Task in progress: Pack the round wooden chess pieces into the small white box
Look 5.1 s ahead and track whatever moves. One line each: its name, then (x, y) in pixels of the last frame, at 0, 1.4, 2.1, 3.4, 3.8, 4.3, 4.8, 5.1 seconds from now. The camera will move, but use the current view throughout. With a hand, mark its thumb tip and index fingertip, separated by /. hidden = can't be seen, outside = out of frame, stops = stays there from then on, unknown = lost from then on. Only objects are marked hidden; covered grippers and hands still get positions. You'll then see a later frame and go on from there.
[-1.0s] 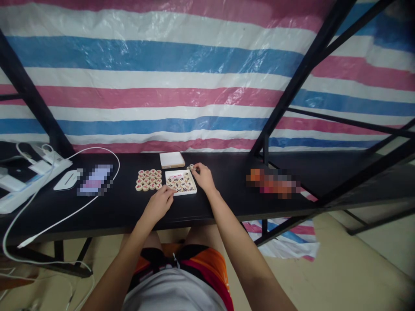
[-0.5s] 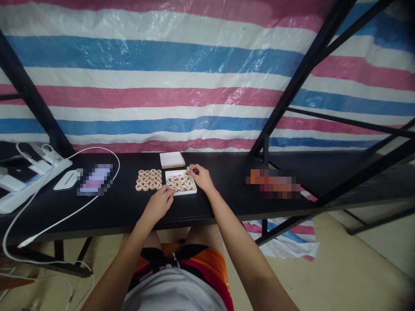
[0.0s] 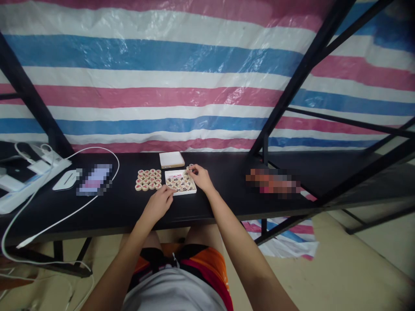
right hand: (189, 171)/(189, 171) (188, 172)/(188, 171) (186, 172)/(186, 171) (183, 175)/(179, 174) (184, 174)/(180, 173) (181, 176)/(179, 177) (198, 173)/(195, 168) (195, 173)/(193, 166)

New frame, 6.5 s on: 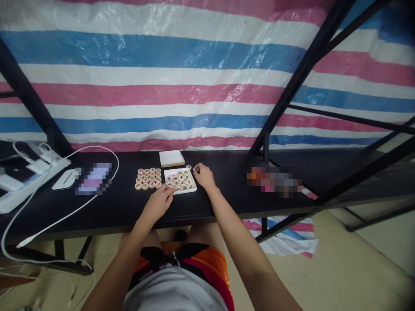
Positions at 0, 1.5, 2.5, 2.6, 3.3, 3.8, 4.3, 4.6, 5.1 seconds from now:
round wooden chess piece with dark character: (189, 168) (176, 173) stops
right hand: (196, 171)/(195, 169) (174, 175)/(173, 175) (174, 175)/(173, 176) (175, 175)/(173, 176) (187, 166)/(184, 165) (192, 170)/(191, 163) (190, 170)/(187, 167) (191, 169)/(190, 168) (191, 170)/(191, 168)

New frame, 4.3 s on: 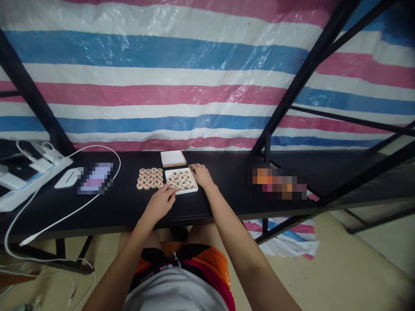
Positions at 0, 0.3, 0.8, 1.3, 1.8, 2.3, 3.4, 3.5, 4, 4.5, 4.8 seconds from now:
round wooden chess piece with dark character: (191, 167) (192, 167) (192, 168) (193, 168) (193, 168) (193, 168) (193, 168) (193, 165) (170, 171) (170, 172) hidden
right hand: (191, 170)/(189, 167) (192, 170)/(192, 168) (193, 170)/(192, 169) (193, 171)/(192, 169) (193, 171)/(192, 169) (194, 171)/(192, 169) (194, 170)/(192, 168) (193, 166)/(192, 165) (170, 175)/(169, 173) stops

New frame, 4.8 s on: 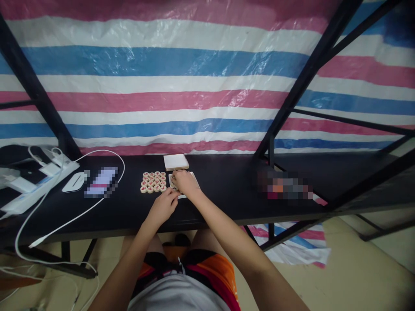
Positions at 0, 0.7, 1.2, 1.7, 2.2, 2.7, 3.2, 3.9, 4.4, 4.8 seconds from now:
round wooden chess piece with red character: (163, 187) (163, 185) (167, 173) (190, 176) stops
round wooden chess piece with red character: (156, 188) (156, 188) (156, 188) (156, 188) (156, 188) (156, 188) (156, 188) (182, 174) stops
left hand: (176, 197)/(181, 196) (175, 198)/(179, 195) (175, 199)/(179, 197) (174, 197)/(178, 196) (172, 192)/(173, 191) (159, 193)/(159, 187) (162, 194)/(162, 193) (184, 174)/(185, 176) (157, 189)/(158, 187) (155, 190)/(156, 187)
right hand: (174, 177)/(175, 176) (163, 184)/(165, 185) (169, 178)/(166, 177) (189, 176)/(187, 175) (191, 176)/(189, 171) (192, 175)/(189, 173) stops

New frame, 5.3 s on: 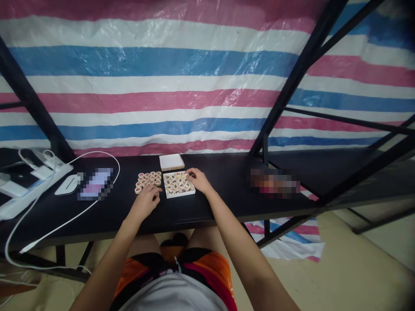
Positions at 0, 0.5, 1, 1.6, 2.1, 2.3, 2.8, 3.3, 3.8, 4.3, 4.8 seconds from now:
round wooden chess piece with red character: (156, 193) (166, 179) (169, 178) (170, 178) (170, 177) stops
round wooden chess piece with red character: (137, 190) (137, 190) (137, 190) (137, 190) (137, 190) (137, 190) (137, 190) (138, 190) (139, 191) (169, 174) (168, 176)
left hand: (157, 195)/(163, 192) (167, 181)/(171, 178) (171, 179)/(173, 180) (168, 179)/(171, 180) (168, 180)/(172, 180) (169, 180)/(173, 180) (172, 182)/(175, 180) (148, 183)/(149, 179) (143, 192)/(144, 190) (170, 175)/(174, 174) (167, 179)/(170, 177)

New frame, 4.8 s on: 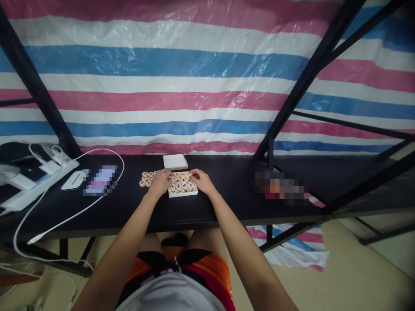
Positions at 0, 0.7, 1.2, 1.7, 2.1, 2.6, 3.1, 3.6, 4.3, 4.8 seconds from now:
round wooden chess piece with red character: (142, 183) (142, 183) (142, 183) (143, 183) (149, 178) (171, 182) stops
round wooden chess piece with red character: (148, 183) (148, 183) (148, 183) (148, 183) (148, 183) (148, 183) (149, 182) (149, 182) (177, 180) (177, 181)
left hand: (170, 179)/(173, 177) (170, 178)/(174, 176) (155, 175)/(156, 174) (146, 185)/(144, 183) (153, 181)/(153, 179) (172, 184)/(174, 182) (151, 183)/(151, 181) (153, 184)/(152, 181) (179, 181)/(181, 182) (165, 178)/(168, 178)

